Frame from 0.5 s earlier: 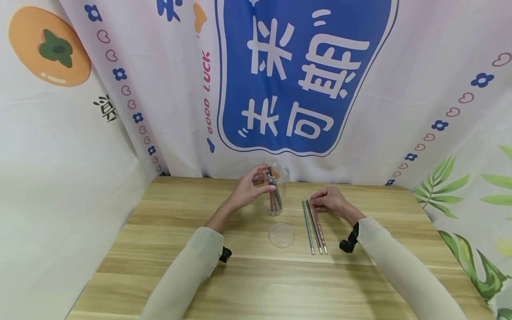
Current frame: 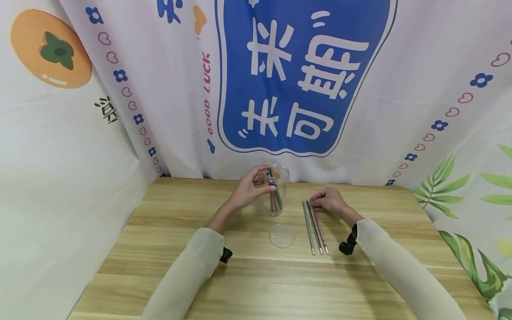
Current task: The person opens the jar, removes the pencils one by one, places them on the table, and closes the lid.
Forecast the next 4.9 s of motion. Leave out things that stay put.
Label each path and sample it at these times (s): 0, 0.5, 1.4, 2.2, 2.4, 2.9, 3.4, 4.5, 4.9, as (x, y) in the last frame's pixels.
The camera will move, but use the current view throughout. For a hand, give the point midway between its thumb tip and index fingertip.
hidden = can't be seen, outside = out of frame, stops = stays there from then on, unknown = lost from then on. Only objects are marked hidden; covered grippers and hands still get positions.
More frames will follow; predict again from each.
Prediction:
right hand: (304, 203) (304, 203) (300, 190) (283, 172) (278, 171) (271, 175) (267, 177) (264, 175) (265, 170)

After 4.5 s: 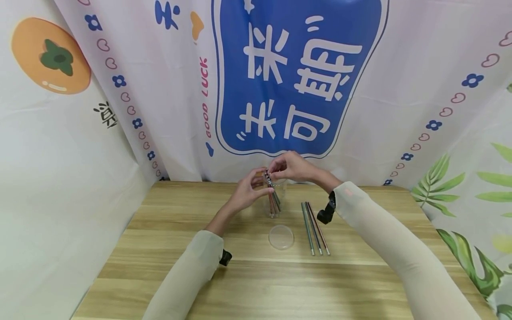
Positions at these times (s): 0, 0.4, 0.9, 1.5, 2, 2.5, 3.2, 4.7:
light blue pencil: (274, 189) (275, 189) (275, 183) (278, 176) (282, 170) (287, 165) (299, 152) (330, 196)
right hand: (263, 176) (263, 172) (267, 166) (272, 159) (281, 148) (291, 137) (313, 124) (326, 167)

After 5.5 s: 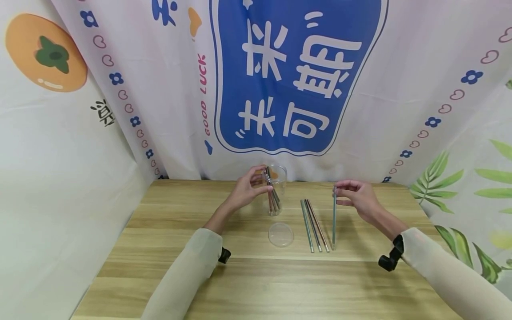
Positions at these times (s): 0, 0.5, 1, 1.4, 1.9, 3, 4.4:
light blue pencil: (334, 218) (333, 219) (330, 220) (328, 222) (325, 222) (323, 225) (325, 226)
right hand: (327, 188) (325, 190) (320, 190) (316, 193) (313, 194) (308, 200) (308, 201)

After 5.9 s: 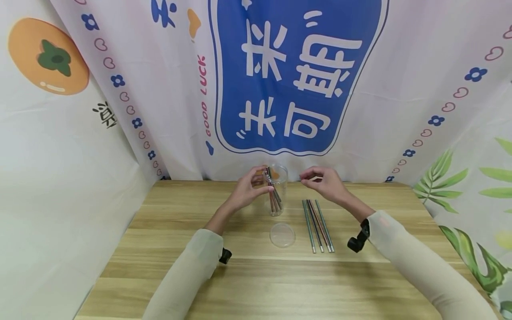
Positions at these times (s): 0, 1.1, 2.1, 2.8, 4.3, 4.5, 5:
right hand: (294, 180) (271, 172) (265, 177) stops

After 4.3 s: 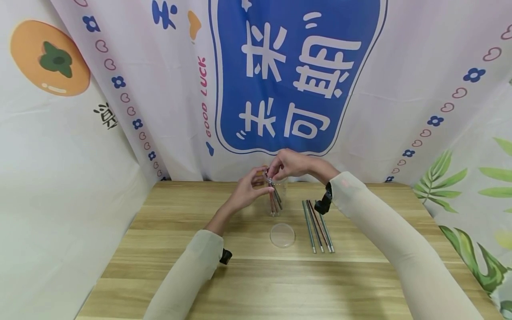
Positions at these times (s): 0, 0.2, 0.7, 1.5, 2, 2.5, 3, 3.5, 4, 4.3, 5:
dark navy pencil: hidden hidden (273, 191) (273, 190) (273, 183) (276, 178) (279, 171) (285, 161) (296, 148) (305, 148) (325, 175)
right hand: (264, 180) (264, 180) (264, 181) (264, 177) (266, 167) (271, 158) (276, 151) (285, 139) (301, 124) (309, 121) (319, 144)

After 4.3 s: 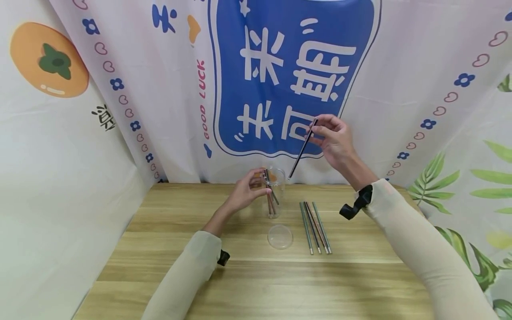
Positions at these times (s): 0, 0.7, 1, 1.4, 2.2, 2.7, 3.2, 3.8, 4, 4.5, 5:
dark navy pencil: (302, 150) (322, 177) (326, 191) (330, 206) (331, 221) (332, 221) (330, 223) stops
right hand: (306, 123) (316, 146) (318, 162) (321, 178) (321, 194) (321, 194) (317, 197) (313, 200) stops

